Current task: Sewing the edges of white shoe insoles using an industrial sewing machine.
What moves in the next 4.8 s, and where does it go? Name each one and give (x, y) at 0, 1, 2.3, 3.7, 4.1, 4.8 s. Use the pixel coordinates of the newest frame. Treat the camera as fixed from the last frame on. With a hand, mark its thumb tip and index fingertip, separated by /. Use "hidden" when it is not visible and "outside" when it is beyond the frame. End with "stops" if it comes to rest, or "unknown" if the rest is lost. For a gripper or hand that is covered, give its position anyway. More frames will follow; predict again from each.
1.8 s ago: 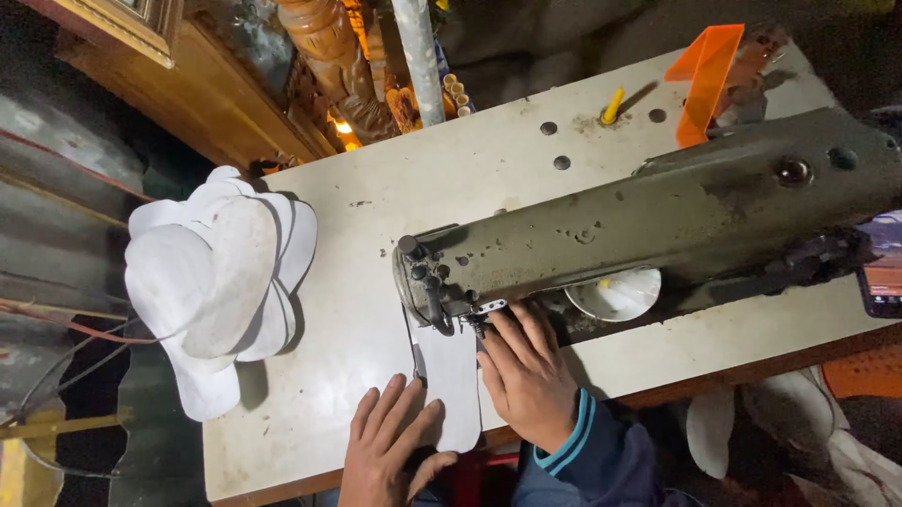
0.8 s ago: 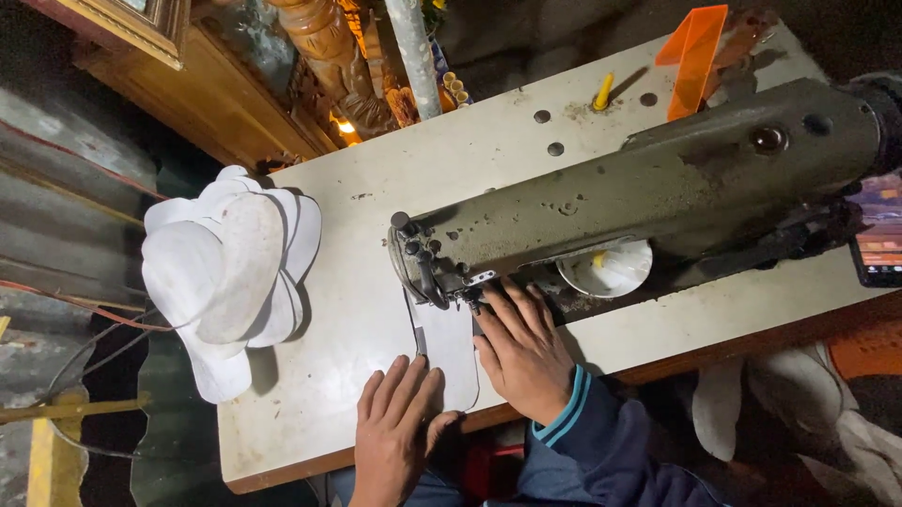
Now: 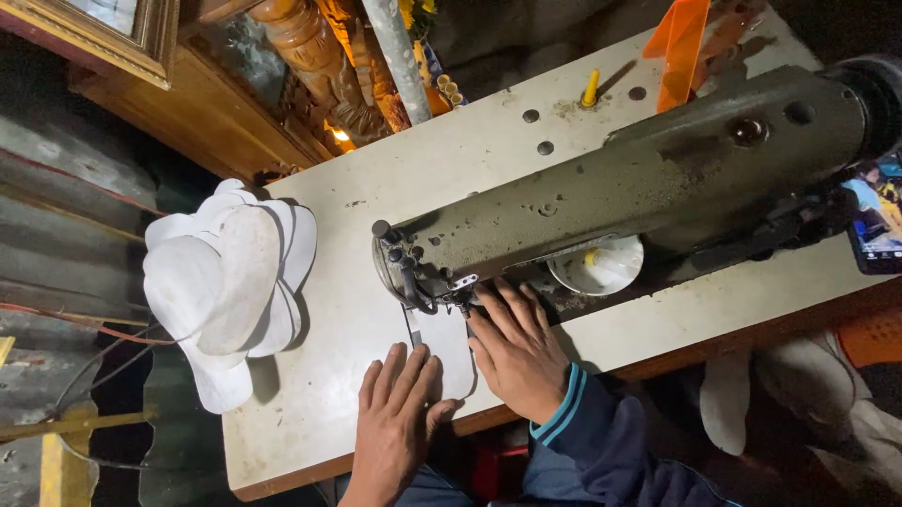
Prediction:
white shoe insole: (441, 330) (445, 326) (437, 325) (435, 317) (433, 315) (432, 308)
left hand: (453, 405)/(435, 361) (422, 358)/(408, 311) (424, 316)/(417, 278) (413, 307)/(406, 261) (409, 299)/(406, 256) (469, 309)/(466, 298)
right hand: (471, 341)/(470, 314) (470, 342)/(468, 318) (468, 345)/(462, 314) (466, 360)/(462, 329) (463, 362)/(459, 326) (474, 368)/(466, 315)

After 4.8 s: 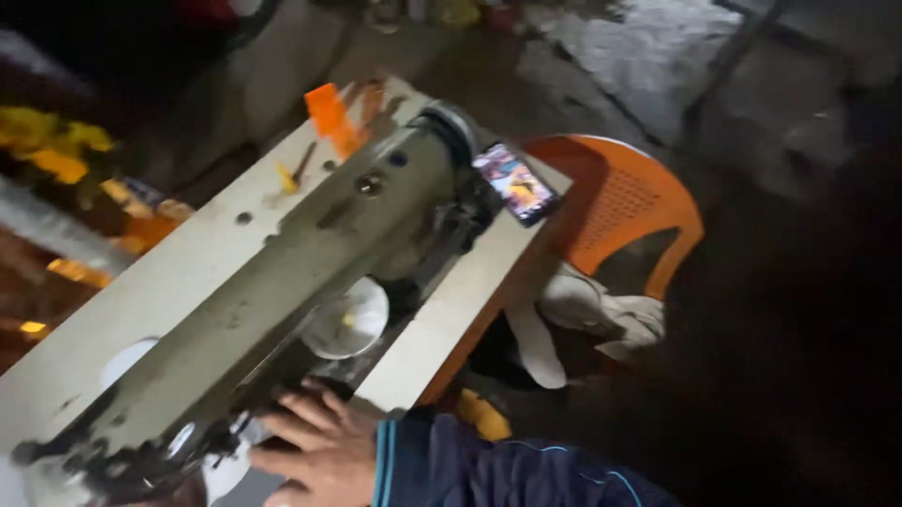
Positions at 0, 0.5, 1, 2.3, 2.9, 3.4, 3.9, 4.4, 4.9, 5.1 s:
white shoe insole: (218, 465) (253, 425) outside outside (255, 505) (248, 506) (246, 495) (240, 490) (234, 487) (233, 485)
right hand: (278, 503)/(251, 452) (290, 489)/(256, 444) (267, 503)/(266, 452) (269, 497)/(258, 439) (276, 495)/(263, 445) (271, 489)/(257, 456) (285, 465)/(254, 456) (291, 457)/(259, 452) stops

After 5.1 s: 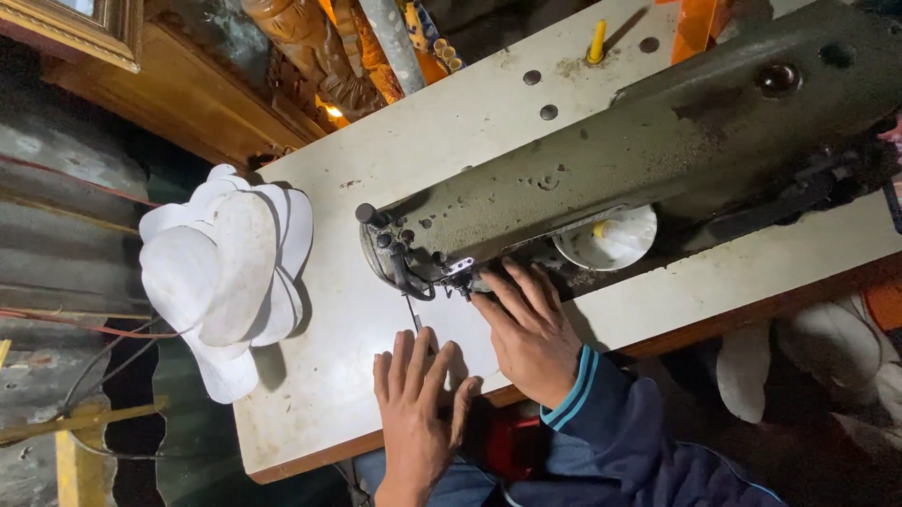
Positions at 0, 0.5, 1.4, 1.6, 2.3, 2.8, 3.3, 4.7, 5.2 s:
white shoe insole: (445, 315) (449, 315) (449, 313) (450, 311) (442, 309) (439, 304) (437, 301) (408, 308) (401, 327)
left hand: (474, 383)/(451, 345) (460, 376)/(441, 334) (449, 362)/(429, 313) (449, 358)/(429, 311) (389, 303)/(400, 279) (395, 295)/(404, 269) (395, 291)/(400, 255) (397, 315)/(381, 290) (407, 368)/(380, 336)
right hand: (494, 319)/(475, 298) (490, 319)/(475, 298) (477, 324)/(476, 299) (478, 325)/(477, 301) (478, 324)/(475, 297) (479, 327)/(474, 302) (475, 331)/(473, 302) stops

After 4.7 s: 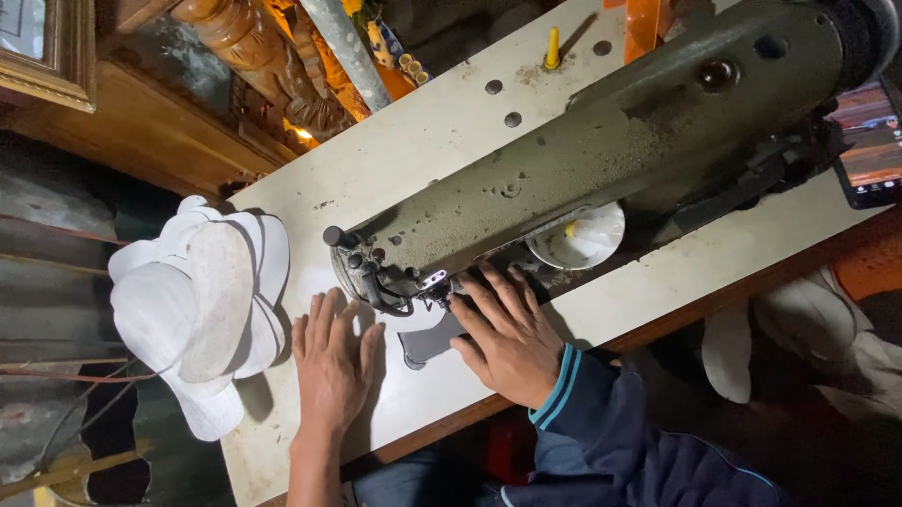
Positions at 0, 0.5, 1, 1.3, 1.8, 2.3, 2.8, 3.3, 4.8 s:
white shoe insole: (388, 324) (381, 344) (415, 361) (435, 362) (438, 351) (435, 346) (436, 338) (428, 328) (416, 321)
left hand: (377, 332)/(360, 309) (392, 384)/(361, 355) (439, 435)/(410, 404) (470, 449)/(446, 419) (469, 435)/(449, 404) (465, 428)/(445, 391) (461, 414)/(443, 383) (458, 405)/(436, 375) (439, 378)/(414, 352)
right hand: (454, 341)/(451, 300) (452, 341)/(450, 302) (450, 339)/(451, 304) (455, 334)/(451, 302) (463, 326)/(452, 300) (455, 335)/(454, 304) (458, 340)/(459, 304) (514, 403)/(508, 364) outside

